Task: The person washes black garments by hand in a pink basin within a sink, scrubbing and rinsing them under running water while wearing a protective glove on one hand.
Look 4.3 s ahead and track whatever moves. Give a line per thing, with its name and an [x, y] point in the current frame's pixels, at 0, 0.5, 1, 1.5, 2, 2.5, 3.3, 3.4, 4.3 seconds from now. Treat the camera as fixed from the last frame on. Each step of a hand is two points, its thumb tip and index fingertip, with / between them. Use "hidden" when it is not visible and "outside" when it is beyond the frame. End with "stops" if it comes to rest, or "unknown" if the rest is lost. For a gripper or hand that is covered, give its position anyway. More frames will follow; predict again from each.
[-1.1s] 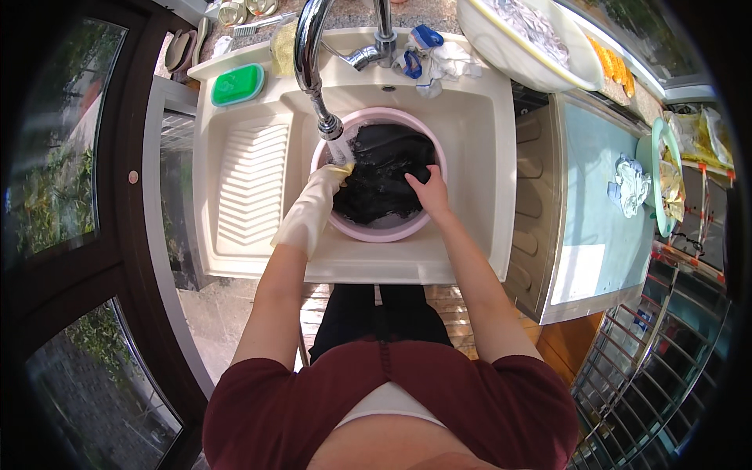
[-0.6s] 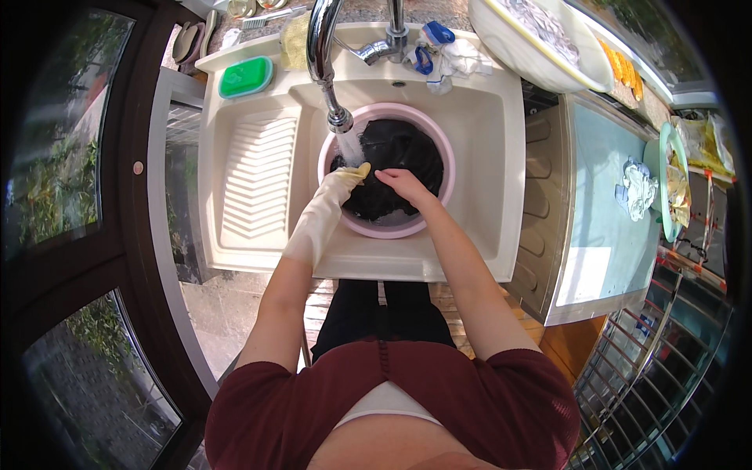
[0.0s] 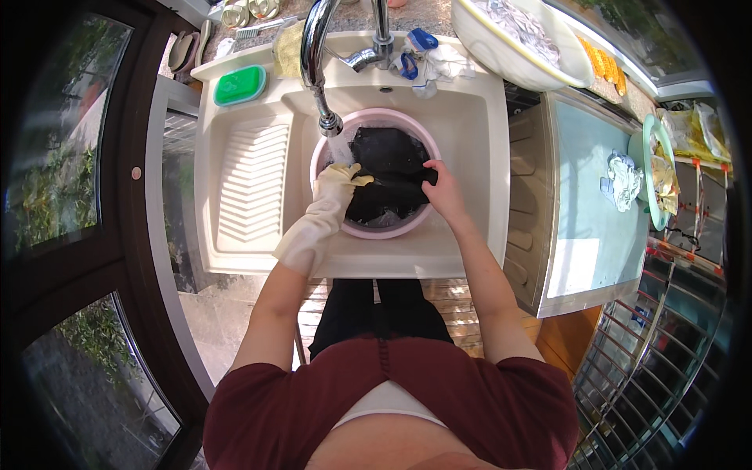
black garment: [387, 176] [340, 167] [387, 179] [380, 178] [370, 188] [367, 188] [378, 191] [377, 184] [375, 179]
left hand: [364, 175]/[355, 175] [177, 68]/[171, 30] [344, 191]/[337, 182] [362, 214]/[365, 194] [325, 209]/[320, 194] [331, 178]/[334, 164] [351, 146]/[343, 142] [350, 150]/[343, 146] [325, 156]/[330, 146]
right hand: [423, 184]/[427, 169] [525, 11]/outside [439, 190]/[436, 179] [362, 222]/[361, 213] [408, 157]/[413, 153] [377, 193]/[372, 165] [385, 149]/[395, 140] [395, 146]/[403, 139] [413, 141]/[414, 135]

